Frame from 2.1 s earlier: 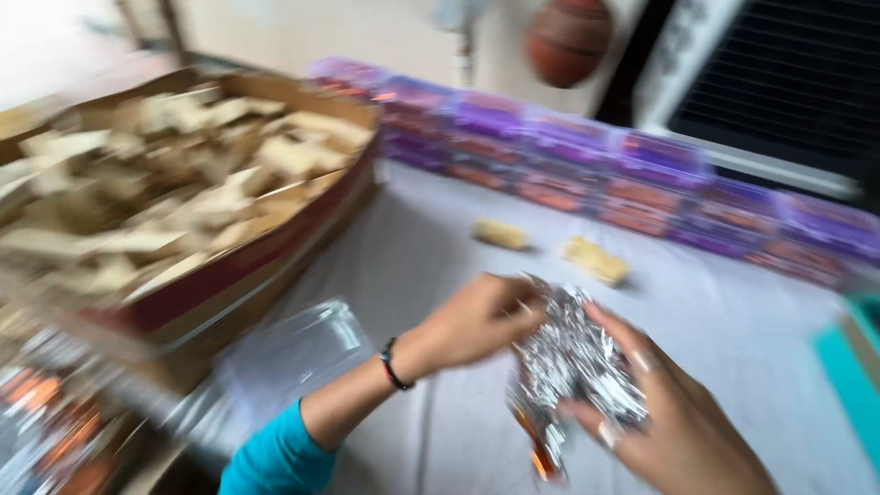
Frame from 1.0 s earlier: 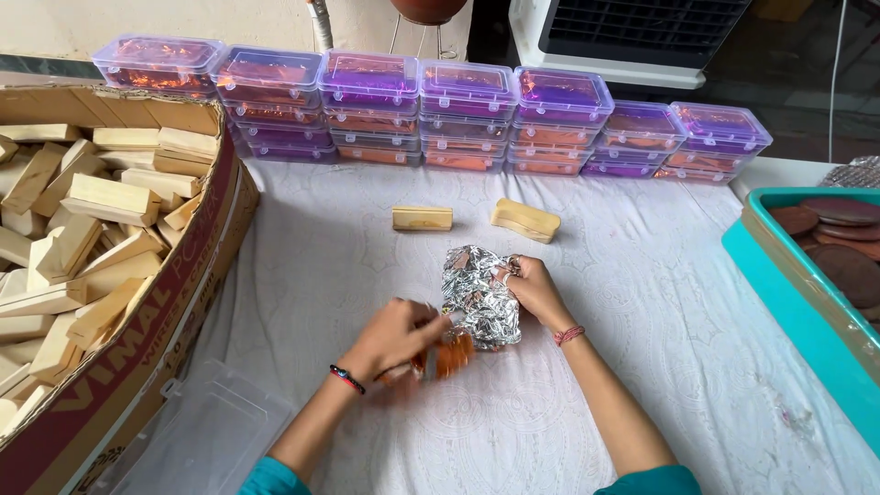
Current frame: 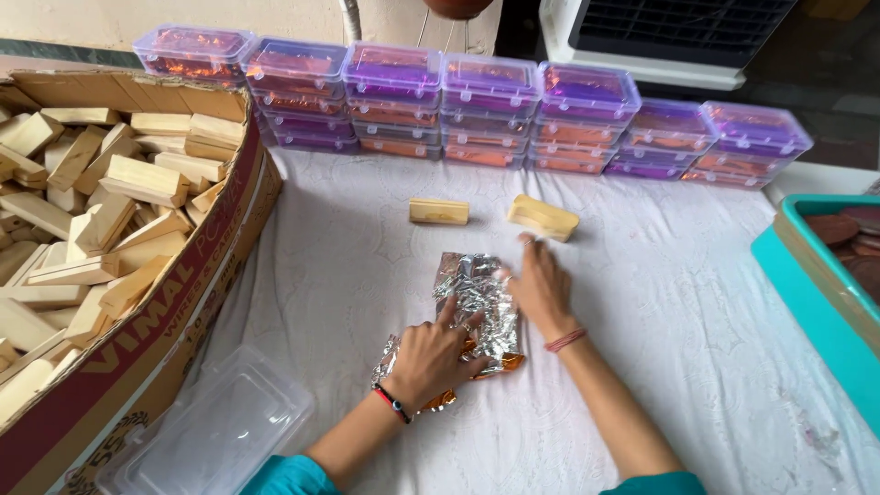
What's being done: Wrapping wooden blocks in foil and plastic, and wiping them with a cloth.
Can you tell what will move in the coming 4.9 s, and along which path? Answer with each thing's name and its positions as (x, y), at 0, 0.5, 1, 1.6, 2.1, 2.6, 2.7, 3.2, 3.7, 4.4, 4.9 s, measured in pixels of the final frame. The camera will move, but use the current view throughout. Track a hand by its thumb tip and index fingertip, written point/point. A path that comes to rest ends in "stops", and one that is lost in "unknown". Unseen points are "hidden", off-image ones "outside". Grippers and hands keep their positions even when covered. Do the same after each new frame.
silver and orange foil sheet: (477, 305) (467, 319) (449, 335) stops
crumpled orange foil scrap: (410, 377) (402, 377) (337, 312) (148, 281) (212, 227) (199, 226) (194, 228) (202, 241) (184, 236) outside outside
left hand: (487, 362)/(476, 314) (487, 379)/(461, 325) (340, 349)/(356, 289) (154, 279)/(161, 270) (201, 232)/(218, 224) (193, 256)/(205, 246) (196, 247)/(206, 235) (207, 219)/(210, 221) (208, 207)/(179, 193) unknown
right hand: (498, 271)/(517, 247) (450, 301)/(440, 271) (451, 307)/(439, 268) (455, 308)/(443, 270) (452, 308)/(445, 272) (453, 307)/(445, 271) (452, 307)/(444, 271) (452, 308)/(444, 273) (453, 311)/(444, 275) (472, 283)/(459, 249) (463, 292)/(452, 257)

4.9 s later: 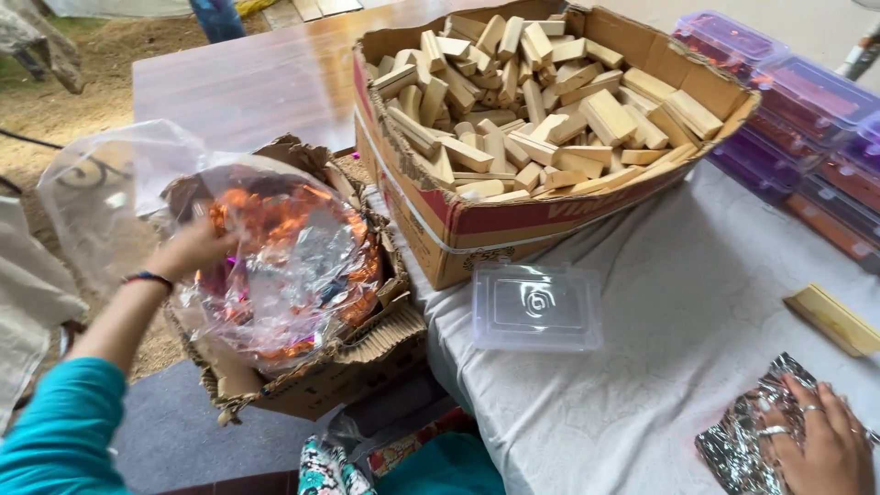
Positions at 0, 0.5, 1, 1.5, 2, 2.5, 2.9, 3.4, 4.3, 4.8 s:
silver and orange foil sheet: (770, 433) (770, 433) (803, 443) (780, 439) (786, 449) (786, 449) (786, 449) (786, 449) (780, 481) (772, 474)
curved wooden block: outside outside outside outside outside outside (835, 411) (852, 432) (870, 439) (857, 452)
left hand: (234, 238)/(221, 239) (191, 220)/(164, 239) outside/(850, 443) outside/(802, 493) outside outside outside (845, 431)/(854, 404) (797, 408)/(790, 399) (767, 432)/(815, 423)
right hand: (768, 418)/(791, 380) (788, 438)/(810, 401) (760, 427)/(785, 382) (785, 420)/(805, 377) outside outside (818, 463)/(849, 441) (819, 466)/(849, 436) (837, 456)/(845, 448) (824, 494)/(841, 461)

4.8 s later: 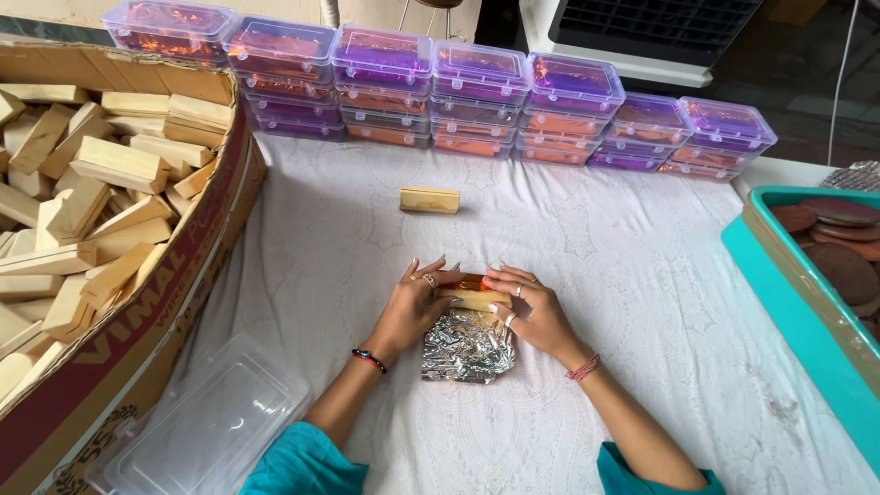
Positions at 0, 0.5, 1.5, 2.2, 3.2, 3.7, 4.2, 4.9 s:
silver and orange foil sheet: (467, 337) (466, 338) (477, 340) (491, 319) (473, 282) (468, 283) (475, 285) (476, 292)
left hand: (450, 305)/(461, 274) (448, 305)/(453, 256) (472, 327)/(471, 301) (468, 351)/(476, 335) (456, 280)/(458, 278) (453, 272)/(450, 265) (454, 273)/(457, 276) (456, 278)/(448, 266)
right hand: (498, 308)/(487, 283) (498, 310)/(492, 286) (504, 311)/(501, 298) (506, 306)/(502, 297) (494, 292)/(505, 289) (496, 279)/(491, 287) (503, 281)/(497, 286) (498, 288)/(494, 281)

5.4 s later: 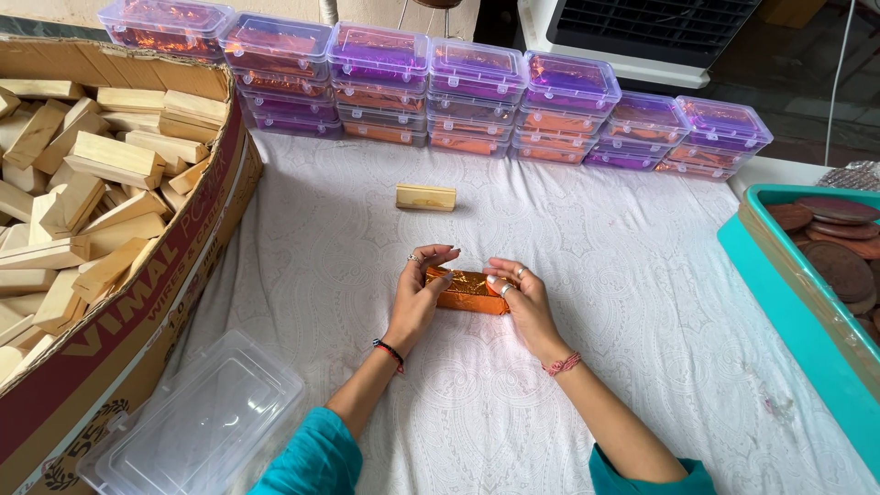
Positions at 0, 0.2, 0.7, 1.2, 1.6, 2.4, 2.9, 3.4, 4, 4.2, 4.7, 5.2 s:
left hand: (447, 280)/(447, 251) (447, 282)/(448, 254) (462, 295)/(455, 279) (462, 288)/(459, 272) (465, 286)/(470, 286) (457, 275)/(463, 285) (452, 269)/(461, 281) (446, 270)/(454, 278) (461, 286)/(464, 285) (459, 286)/(463, 286) (458, 288)/(463, 287) (457, 286)/(448, 255)
right hand: (495, 281)/(487, 268) (495, 282)/(482, 281) (492, 293)/(480, 287) (500, 289)/(483, 285) (503, 284)/(486, 284) (467, 311)/(474, 303) (464, 312)/(473, 310) (453, 331)/(460, 327) (495, 285)/(487, 284) (484, 287)/(479, 288) (477, 282)/(482, 270) (476, 296)/(476, 284)

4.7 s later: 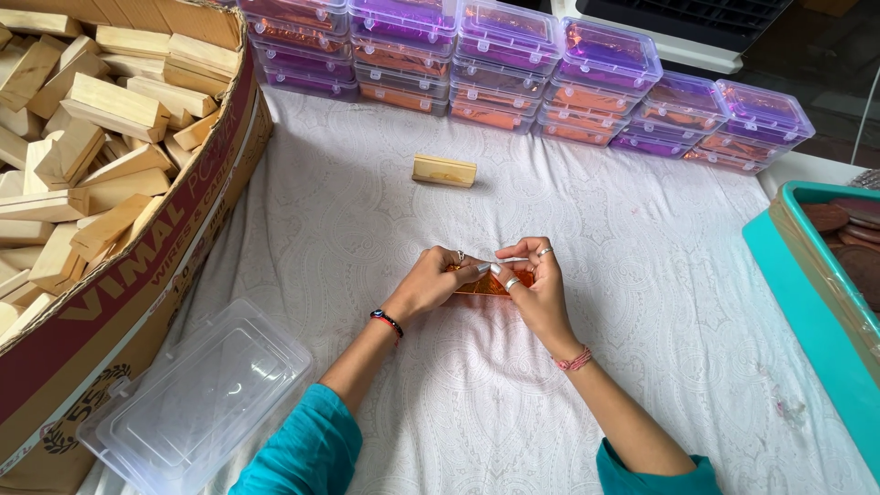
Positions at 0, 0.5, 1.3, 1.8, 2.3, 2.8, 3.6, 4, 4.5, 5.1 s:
silver and orange foil sheet: (488, 282) (490, 281) (485, 267) (483, 280) (494, 278) (506, 263) (518, 248) (554, 241) (446, 285) (444, 288)
curved wooden block: (488, 282) (490, 281) (485, 267) (483, 280) (494, 278) (506, 263) (518, 248) (549, 238) (446, 285) (444, 288)
clear plastic box with hinged lid: (197, 395) (197, 395) (197, 395) (197, 395) (219, 376) (223, 396) (419, 335) (439, 276) (456, 271) (461, 275)
left hand: (476, 270)/(480, 270) (476, 268)/(467, 235) (454, 236)/(465, 248) (455, 249)/(457, 254) (290, 422)/(224, 320) (237, 379)/(179, 321) (386, 283)/(374, 248) (393, 226)/(402, 233) (407, 228)/(418, 235) (409, 228)/(420, 237)
right hand: (497, 266)/(504, 255) (495, 280)/(495, 268) (526, 255)/(502, 252) (521, 282)/(492, 272) (517, 291)/(506, 271) (537, 271)/(519, 273) (549, 258)/(529, 260) (561, 277)/(564, 230) (464, 307)/(457, 269) (462, 281)/(469, 261)

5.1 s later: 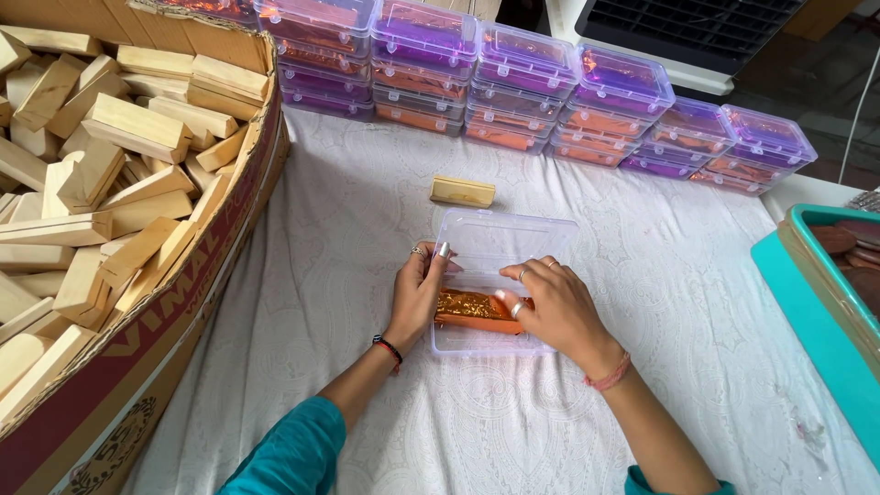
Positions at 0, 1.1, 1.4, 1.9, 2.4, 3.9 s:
silver and orange foil sheet: (478, 311) (494, 312) (495, 321) (498, 324) (499, 326) (490, 300)
curved wooden block: (478, 311) (494, 312) (495, 321) (498, 324) (499, 326) (490, 300)
clear plastic box with hinged lid: (495, 297) (500, 300) (503, 314) (500, 314) (501, 314) (499, 303)
left hand: (443, 250)/(452, 258) (448, 254)/(424, 239) (488, 288)/(463, 243) (462, 269)/(455, 265) (463, 268)/(455, 271) (448, 256)/(458, 268)
right hand: (499, 304)/(503, 283) (536, 329)/(529, 298) (554, 318)/(531, 300) (546, 330)/(532, 300) (532, 339)/(519, 300) (570, 267)/(559, 262)

